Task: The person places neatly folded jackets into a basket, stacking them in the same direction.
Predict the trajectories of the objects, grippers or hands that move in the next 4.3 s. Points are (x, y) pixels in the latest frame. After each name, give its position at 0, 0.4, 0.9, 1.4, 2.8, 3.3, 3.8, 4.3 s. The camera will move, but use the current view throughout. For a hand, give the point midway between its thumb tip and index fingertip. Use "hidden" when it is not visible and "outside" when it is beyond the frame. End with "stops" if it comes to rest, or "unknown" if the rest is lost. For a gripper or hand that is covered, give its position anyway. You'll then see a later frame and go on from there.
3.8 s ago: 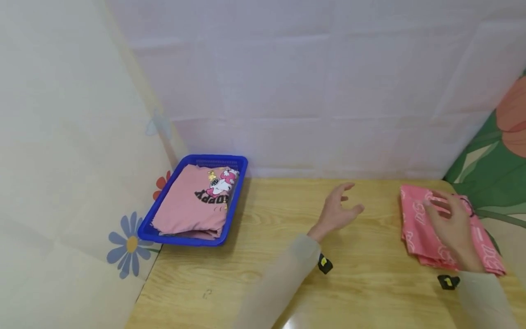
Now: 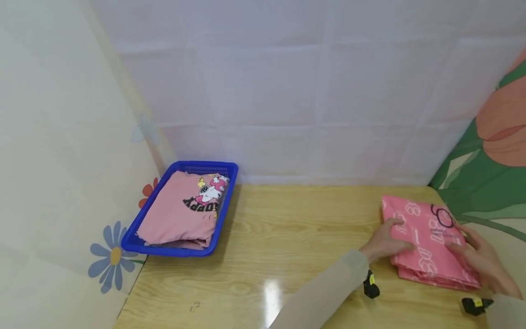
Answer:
folded bright pink patterned jacket: (427, 240) (424, 237) (414, 228) (403, 221) (354, 206) (336, 204) (322, 199) (306, 194)
left hand: (402, 235) (397, 230) (384, 223) (373, 214) (323, 202) (304, 199) (290, 193) (272, 186)
right hand: (445, 229) (441, 226) (431, 218) (421, 213) (373, 200) (354, 196) (339, 192) (322, 185)

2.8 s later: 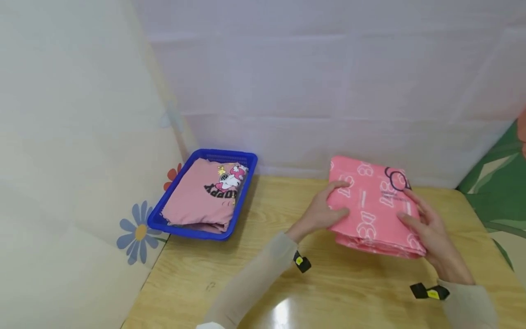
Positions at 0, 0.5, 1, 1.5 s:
folded bright pink patterned jacket: (373, 204) (354, 200) (340, 194) (324, 188)
left hand: (341, 198) (322, 194) (307, 187) (290, 179)
right hand: (394, 199) (373, 194) (358, 188) (341, 181)

